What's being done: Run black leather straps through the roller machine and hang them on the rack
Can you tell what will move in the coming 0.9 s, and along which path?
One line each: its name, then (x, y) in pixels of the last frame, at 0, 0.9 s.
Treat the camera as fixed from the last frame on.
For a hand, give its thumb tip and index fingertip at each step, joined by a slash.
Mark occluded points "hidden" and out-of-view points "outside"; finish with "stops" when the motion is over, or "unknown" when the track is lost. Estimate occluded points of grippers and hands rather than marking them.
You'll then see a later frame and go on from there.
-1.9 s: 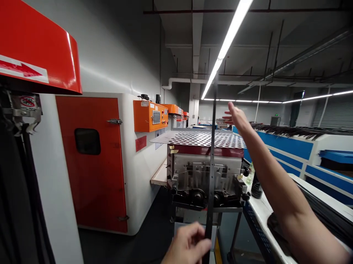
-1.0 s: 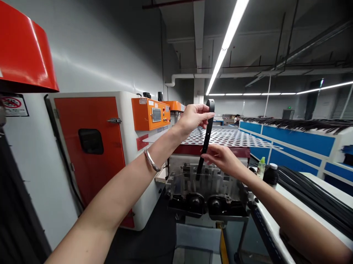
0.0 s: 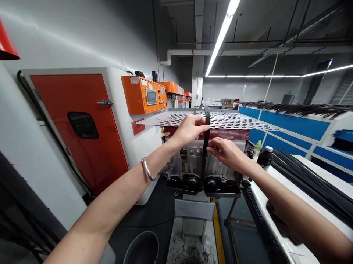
black leather strap: (207, 121) (206, 131)
left hand: (211, 127)/(208, 130) (191, 263)/(193, 263)
right hand: (208, 149)/(211, 151) (202, 205)/(202, 201)

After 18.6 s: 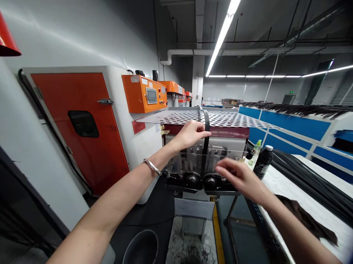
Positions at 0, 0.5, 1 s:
black leather strap: (207, 123) (206, 129) (207, 139)
left hand: (212, 133)/(203, 138) (193, 220)/(196, 223) (187, 249)/(188, 251)
right hand: (218, 169)/(217, 173) (203, 199)/(202, 196) (202, 219)/(204, 220)

